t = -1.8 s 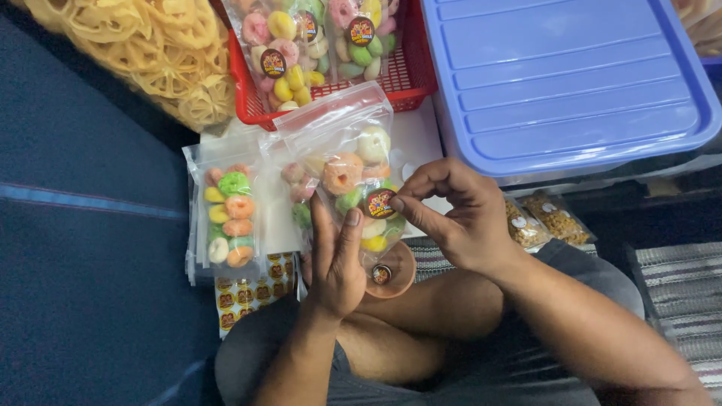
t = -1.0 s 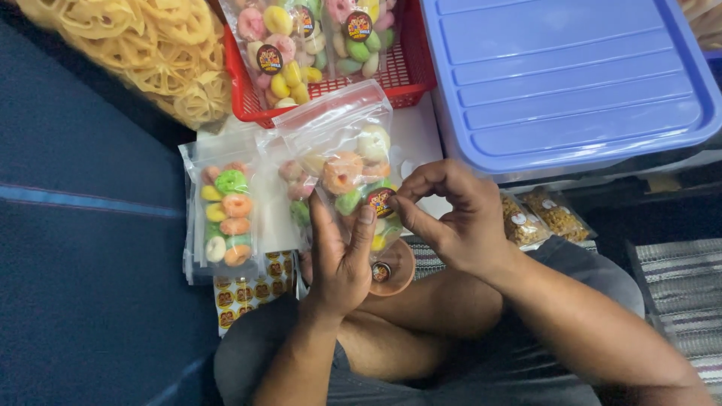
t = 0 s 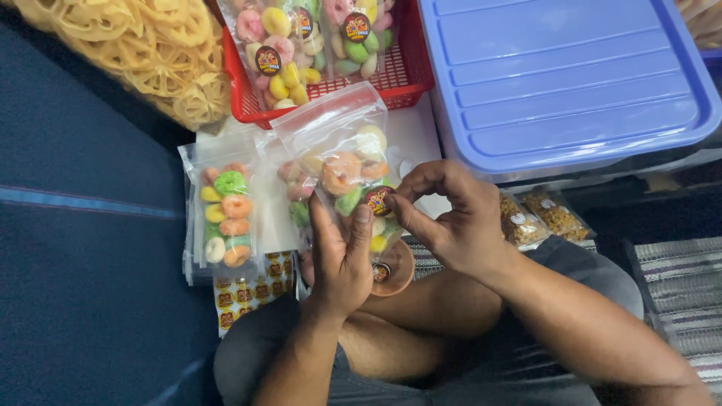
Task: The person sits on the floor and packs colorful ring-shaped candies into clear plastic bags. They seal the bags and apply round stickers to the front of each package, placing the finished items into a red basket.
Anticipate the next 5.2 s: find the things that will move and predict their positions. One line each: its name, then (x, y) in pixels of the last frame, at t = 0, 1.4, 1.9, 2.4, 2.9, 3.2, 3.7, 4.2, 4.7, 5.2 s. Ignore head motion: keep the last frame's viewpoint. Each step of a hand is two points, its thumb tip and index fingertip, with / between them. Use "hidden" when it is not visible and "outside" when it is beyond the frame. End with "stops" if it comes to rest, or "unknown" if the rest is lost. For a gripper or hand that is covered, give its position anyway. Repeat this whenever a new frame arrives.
clear zip bag of ring candies: (350, 173) (351, 174) (351, 175) (345, 174) (353, 177) (346, 172) (350, 174) (371, 195) (385, 202) (372, 193)
round dark logo sticker: (379, 201) (379, 208) (377, 208) (372, 208) (381, 211) (371, 208) (375, 211) (388, 234) (400, 240) (388, 223)
left hand: (360, 210)/(331, 162) (353, 216)/(322, 169) (376, 226)/(329, 165) (344, 213)/(318, 162) (368, 212)/(340, 168) (349, 211)/(327, 165) (349, 215)/(324, 166) (375, 229)/(355, 191) (391, 230)/(366, 183) (383, 217)/(360, 176)
right hand: (391, 196)/(404, 185) (389, 192)/(380, 153) (390, 194)/(381, 154) (380, 212)/(376, 155) (385, 201)/(383, 156) (390, 192)/(378, 154) (391, 199)/(384, 151) (386, 211)/(396, 178) (400, 194)/(401, 173) (415, 152)/(405, 140)

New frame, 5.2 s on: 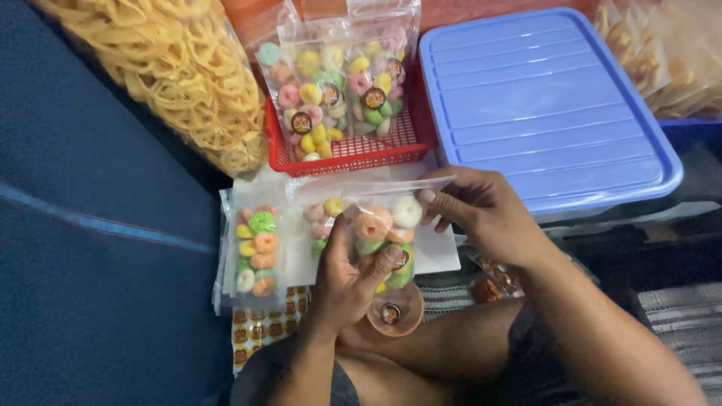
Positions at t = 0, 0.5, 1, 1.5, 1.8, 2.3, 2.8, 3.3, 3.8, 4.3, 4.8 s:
clear zip bag of ring candies: (386, 231) (359, 79) (357, 106) stops
round dark logo sticker: (399, 258) (364, 104) (361, 128) stops
round dark logo sticker: hidden hidden hidden hidden hidden hidden hidden hidden hidden (400, 248) (396, 225)
left hand: (396, 250)/(376, 216) (327, 190)/(304, 163) (326, 191)/(313, 172) (325, 206)/(311, 186) (327, 240)/(318, 227) (362, 247)/(355, 241) (382, 336)/(382, 335) (380, 333)/(380, 338) (399, 305)/(399, 299) (371, 268)/(371, 263) (375, 235)/(377, 243)
right hand: (422, 197)/(414, 188) (390, 36)/(388, 41) (377, 69)/(377, 77) (378, 102)/(381, 78) (390, 241)/(389, 234) (391, 309)/(387, 309) (395, 321)/(398, 314) (382, 315)/(385, 307) (402, 335)/(410, 328) (405, 248)/(405, 242) (407, 242)/(411, 238)

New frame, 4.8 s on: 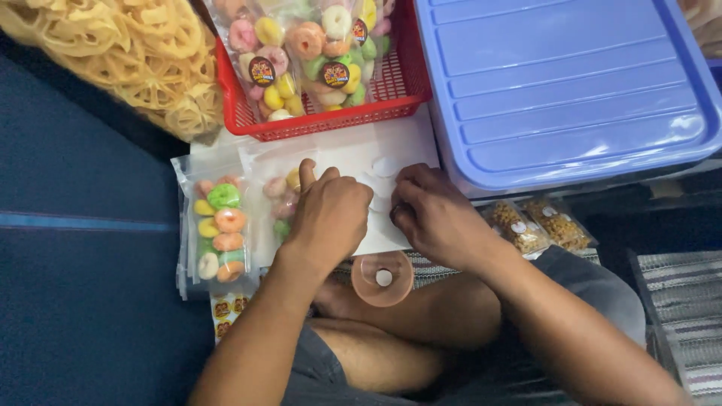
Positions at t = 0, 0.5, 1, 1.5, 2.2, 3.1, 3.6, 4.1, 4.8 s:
round dark logo sticker: (380, 196) (376, 171) (368, 186) (359, 203) (368, 215) (367, 213) (368, 219) (370, 218) (384, 220)
white backing paper scraps: (379, 178) (369, 141) stops
left hand: (357, 206)/(360, 214) (354, 154)/(356, 158) (329, 189)/(320, 168) (357, 201)/(355, 189) (367, 209)/(364, 196) (369, 212)/(374, 202) (369, 216)/(376, 208) (371, 214)/(378, 207) (380, 218)/(392, 213)
right hand: (394, 215)/(398, 209) (377, 175)/(376, 168) (378, 173)/(375, 166) (368, 202)/(367, 192) (376, 219)/(370, 213) (377, 223)/(374, 220) (380, 233)/(378, 227) (378, 231)/(374, 225) (384, 228)/(383, 231)

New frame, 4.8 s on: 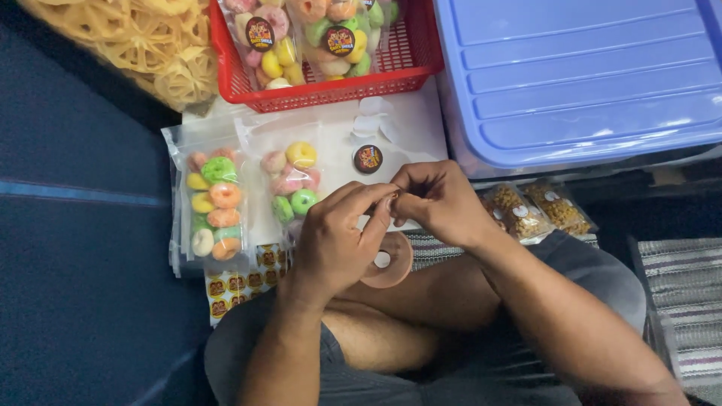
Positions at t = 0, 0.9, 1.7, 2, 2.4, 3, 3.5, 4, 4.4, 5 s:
round dark logo sticker: (390, 197) (370, 196) (372, 199) (371, 196) (372, 189) (376, 184) (373, 195) (392, 201) (371, 197) (368, 202)
left hand: (388, 195)/(400, 190) (372, 195)/(377, 182) (377, 199)/(379, 187) (377, 197)/(379, 185) (378, 190)/(382, 175) (377, 189)/(380, 174) (375, 194)/(382, 184) (390, 200)/(402, 194) (369, 192)/(377, 182) (374, 198)/(377, 187)
right hand: (390, 206)/(389, 209) (385, 206)/(373, 199) (390, 210)/(377, 205) (388, 206)/(378, 203) (384, 196)/(374, 193) (385, 187)/(381, 189) (382, 208)/(380, 205) (390, 207)/(393, 211) (390, 203)/(378, 198) (385, 212)/(377, 210)

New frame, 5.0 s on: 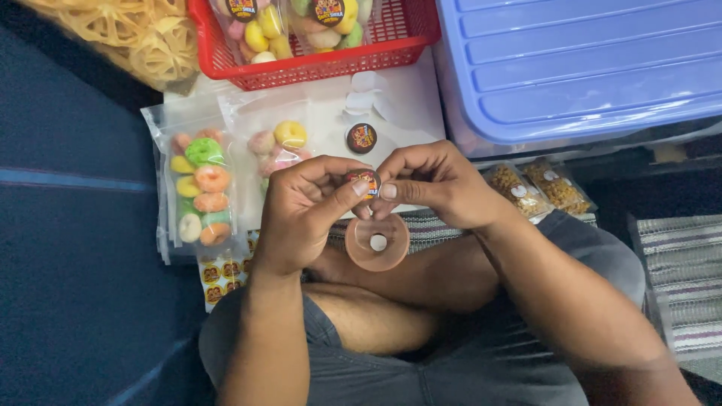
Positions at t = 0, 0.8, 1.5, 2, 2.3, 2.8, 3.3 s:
round dark logo sticker: (362, 184) (373, 155) (370, 161) (350, 150) (329, 138) (343, 143) (366, 163)
white sticker backing paper: hidden hidden (378, 157) (376, 145) (383, 132) (376, 140) (385, 103)
left hand: (368, 180)/(371, 169) (373, 168)/(375, 164) (359, 161)/(362, 167) (329, 151)/(329, 158) (305, 144)/(308, 152) (319, 148)/(324, 156) (342, 164)/(349, 173)
right hand: (380, 194)/(371, 192) (378, 168)/(374, 171) (380, 162)/(377, 164) (391, 145)/(387, 153) (393, 145)/(392, 144) (372, 156)/(379, 139) (380, 145)/(373, 134)

